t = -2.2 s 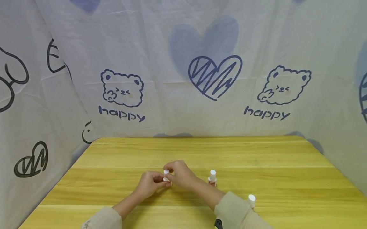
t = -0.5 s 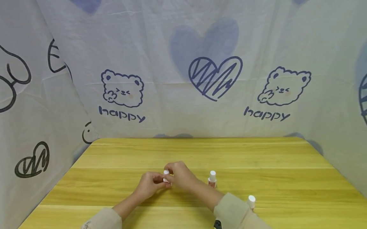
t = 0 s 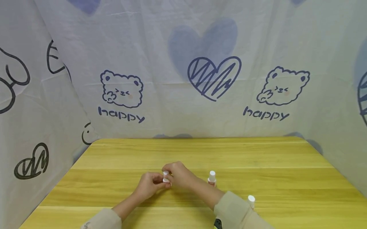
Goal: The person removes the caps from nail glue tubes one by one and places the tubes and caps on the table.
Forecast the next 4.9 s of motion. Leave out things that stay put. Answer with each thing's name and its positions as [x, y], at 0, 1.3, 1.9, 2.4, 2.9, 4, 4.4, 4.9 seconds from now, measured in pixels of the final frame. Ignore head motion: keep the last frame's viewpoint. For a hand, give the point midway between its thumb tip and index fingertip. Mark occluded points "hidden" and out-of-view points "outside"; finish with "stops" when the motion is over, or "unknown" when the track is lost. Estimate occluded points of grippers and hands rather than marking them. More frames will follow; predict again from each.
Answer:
white glue cap with brush: [166, 174] [169, 170] [171, 169] [171, 166] [175, 166] [180, 168] [179, 171] [179, 174]
right hand: [164, 172] [166, 169] [166, 168] [168, 165] [172, 164] [177, 165] [176, 168] [177, 173]

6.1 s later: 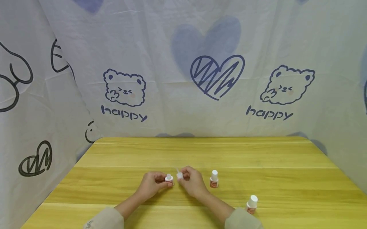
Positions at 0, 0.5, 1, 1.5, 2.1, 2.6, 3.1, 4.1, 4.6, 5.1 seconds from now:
left hand: [172, 179] [172, 178] [172, 178] [172, 178] [170, 172] [167, 155] [183, 162] [210, 182] stops
right hand: [178, 174] [180, 177] [180, 177] [181, 178] [185, 175] [188, 161] [202, 158] [211, 168] stops

